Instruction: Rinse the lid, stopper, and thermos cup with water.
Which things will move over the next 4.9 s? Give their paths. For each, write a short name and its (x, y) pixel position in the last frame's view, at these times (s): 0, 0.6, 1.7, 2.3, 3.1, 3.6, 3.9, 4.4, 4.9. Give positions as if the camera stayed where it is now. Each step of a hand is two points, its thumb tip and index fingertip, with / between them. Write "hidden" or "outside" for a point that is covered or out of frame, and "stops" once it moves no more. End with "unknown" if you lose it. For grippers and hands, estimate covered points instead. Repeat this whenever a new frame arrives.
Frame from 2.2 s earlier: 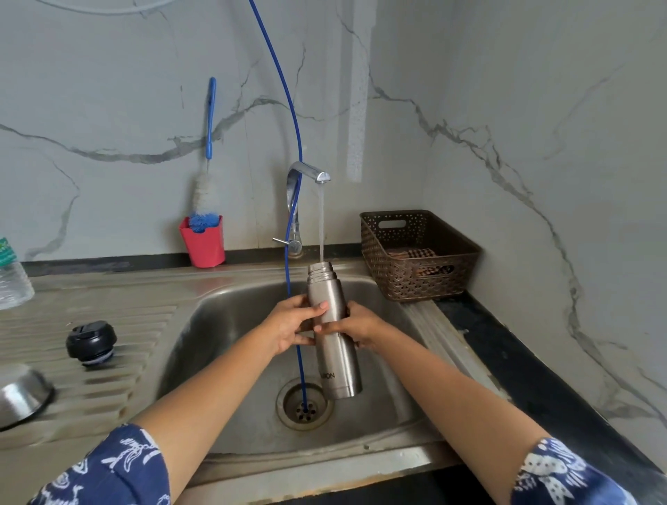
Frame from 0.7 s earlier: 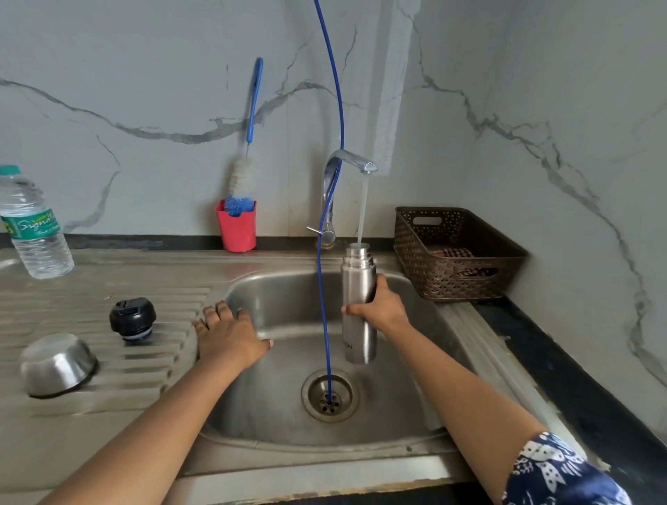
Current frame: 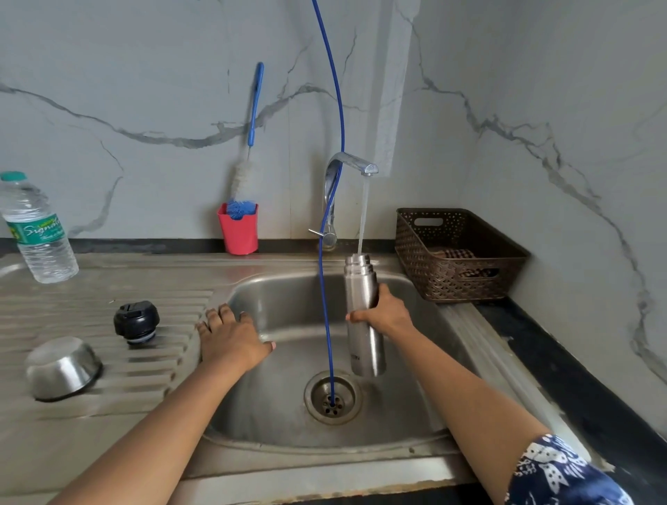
stainless steel thermos body: (364, 315) (357, 330) (356, 340) (366, 314) (368, 314) (370, 311) (369, 314) (375, 345) (374, 321)
right hand: (347, 318)/(372, 290) (353, 356)/(349, 306) (340, 351)/(353, 304) (350, 315)/(373, 287) (354, 320)/(376, 287) (356, 318)/(377, 286) (354, 318)/(376, 287) (354, 352)/(367, 312) (364, 340)/(345, 302)

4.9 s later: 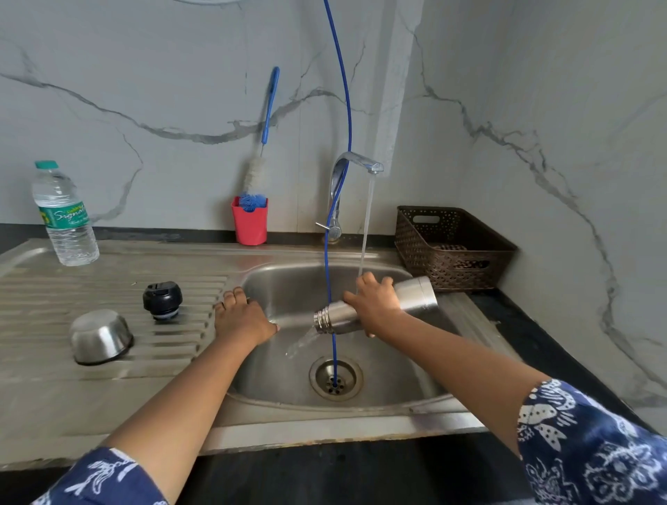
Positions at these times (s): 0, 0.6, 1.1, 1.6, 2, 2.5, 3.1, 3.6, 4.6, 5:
stainless steel thermos body: (376, 306) (352, 275) (370, 300) (379, 312) (374, 292) (375, 303) (378, 302) (362, 286) (345, 297) (358, 300)
left hand: (279, 322)/(247, 297) (277, 322)/(247, 298) (278, 321)/(248, 298) (281, 321)/(250, 293) (284, 313)/(252, 292) (322, 216)/(321, 227) (346, 199)/(339, 214) (269, 290)/(244, 277) (247, 309)/(231, 299) (247, 313)/(232, 302)
right hand: (366, 323)/(350, 289) (338, 293)/(321, 277) (355, 319)/(346, 278) (362, 313)/(380, 289) (359, 296)/(377, 271) (359, 303)/(376, 279) (362, 303)/(379, 278) (344, 293)/(363, 259) (340, 320)/(337, 271) (348, 316)/(323, 297)

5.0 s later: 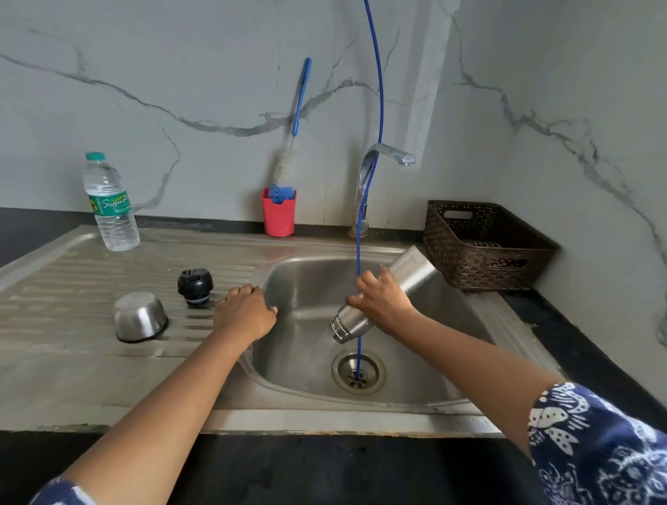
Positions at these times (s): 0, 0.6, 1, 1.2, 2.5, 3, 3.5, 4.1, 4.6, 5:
stainless steel thermos body: (384, 295) (358, 253) (358, 255) (358, 257) (305, 231) (143, 136) (84, 207) (89, 226) stops
left hand: (273, 302)/(259, 291) (275, 300)/(259, 291) (276, 301)/(259, 290) (281, 298)/(264, 285) (319, 281)/(304, 252) (162, 202)/(141, 171) (108, 260)/(85, 234) (111, 275)/(87, 250) (114, 275)/(92, 250) (112, 277)/(92, 256)
right hand: (373, 310)/(348, 290) (374, 267)/(338, 265) (368, 269)/(333, 267) (367, 269)/(330, 261) (287, 201)/(303, 174) (104, 99)/(141, 73) (46, 185)/(86, 153) (52, 206)/(89, 174) (61, 210)/(98, 181) (54, 211)/(88, 182)

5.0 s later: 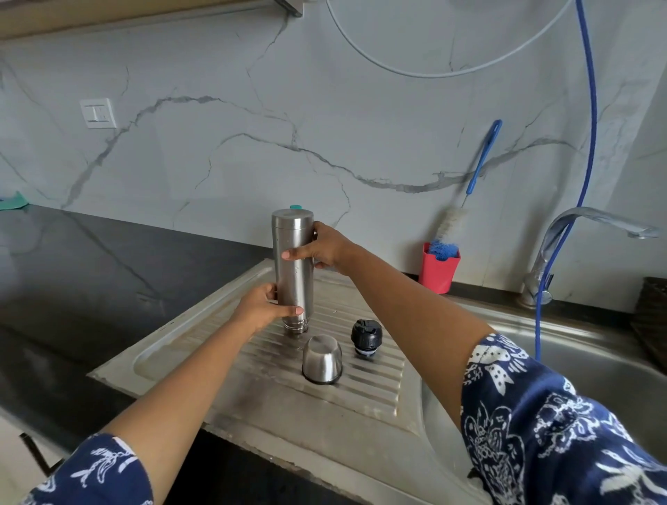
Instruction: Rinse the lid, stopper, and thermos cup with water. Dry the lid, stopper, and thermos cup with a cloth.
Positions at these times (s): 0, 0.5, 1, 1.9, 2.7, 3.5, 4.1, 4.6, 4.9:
black thermos stopper: (367, 336) (367, 336) (367, 336) (367, 336) (367, 336) (366, 334) (472, 339) (518, 366) (519, 368)
pink and black checked cloth: hidden hidden hidden outside outside (536, 354) (598, 353) (608, 384) (550, 382)
brown woven plastic basket: (652, 318) (652, 318) (652, 318) outside outside outside stops
left hand: (302, 316)/(287, 293) (288, 305)/(257, 275) (515, 308)/(508, 296) outside outside (381, 351)/(369, 325) (494, 352)/(492, 336) (528, 373)/(525, 363) (536, 367)/(530, 366)
right hand: (281, 257)/(299, 233) (295, 248)/(321, 219) (622, 273)/(623, 264) outside outside (567, 351)/(562, 348) (641, 350)/(628, 339) (648, 384)/(632, 368) (583, 403)/(562, 354)

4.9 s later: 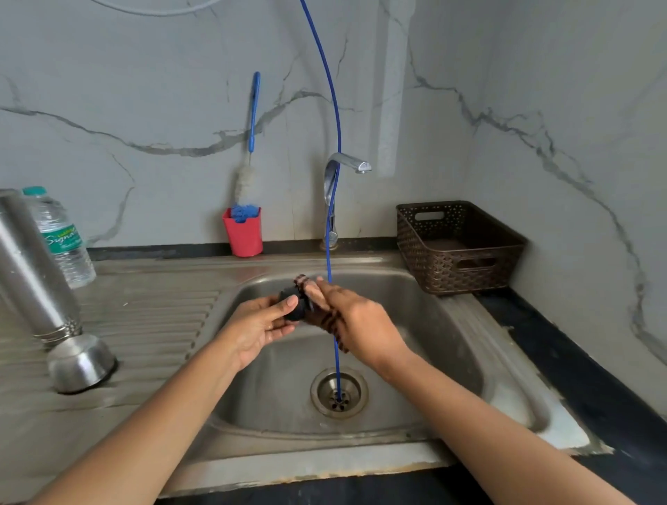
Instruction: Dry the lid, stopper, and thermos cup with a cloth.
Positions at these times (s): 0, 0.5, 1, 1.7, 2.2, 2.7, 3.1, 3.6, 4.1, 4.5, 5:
black thermos stopper: (295, 304) (296, 311) (293, 313) (284, 294) (287, 300) (305, 295) (303, 298) (308, 296) (293, 297) (297, 299) (299, 309)
pink and black checked cloth: (324, 307) (315, 310) (308, 309) (308, 309) (299, 290) (329, 318) (332, 326) (338, 301) (318, 325) (322, 319) (326, 323)
left hand: (296, 300)/(298, 300) (301, 311)/(298, 300) (298, 313)/(298, 303) (283, 288)/(289, 287) (283, 290)/(292, 294) (308, 305)/(299, 286) (303, 316)/(299, 285) (309, 313)/(304, 286) (298, 306)/(293, 283) (298, 306)/(297, 290) (303, 315)/(307, 301)
right hand: (332, 316)/(315, 282) (325, 326)/(311, 293) (328, 329)/(307, 299) (326, 319)/(303, 278) (319, 321)/(295, 290) (341, 300)/(323, 289) (341, 312)/(322, 304) (341, 287)/(332, 269) (325, 307)/(310, 278) (329, 302)/(311, 272) (333, 298)/(314, 277)

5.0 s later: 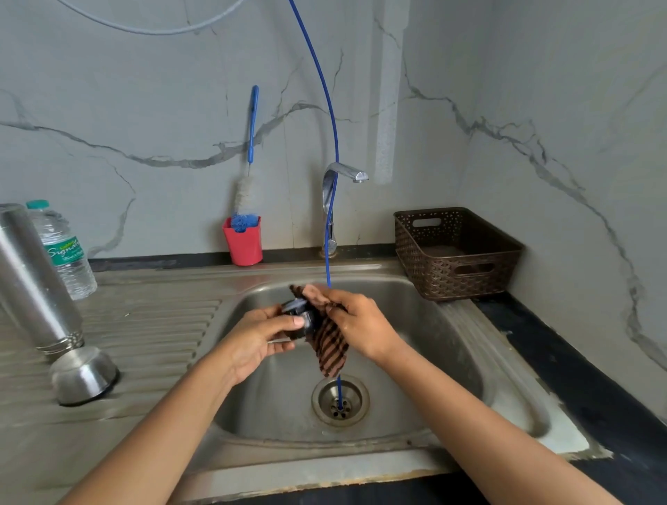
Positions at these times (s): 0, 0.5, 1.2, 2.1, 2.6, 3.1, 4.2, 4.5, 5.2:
black thermos stopper: (299, 318) (306, 304) (313, 312) (306, 311) (308, 308) (272, 276) (297, 285) (301, 291) (322, 293)
pink and black checked cloth: (326, 331) (320, 339) (330, 328) (329, 330) (319, 295) (363, 303) (321, 296) (318, 286) (339, 337)
left hand: (303, 324)/(307, 310) (305, 308)/(298, 293) (302, 313)/(302, 300) (296, 313)/(295, 297) (296, 309)/(299, 295) (258, 285)/(269, 282) (289, 296)/(291, 295) (294, 301)/(293, 298) (309, 306)/(305, 292)
right hand: (333, 306)/(313, 285) (337, 311)/(325, 292) (336, 308)/(310, 271) (323, 313)/(316, 284) (326, 307)/(308, 284) (378, 281)/(364, 265) (333, 307)/(313, 280) (333, 310)/(311, 283) (347, 299)/(333, 292)

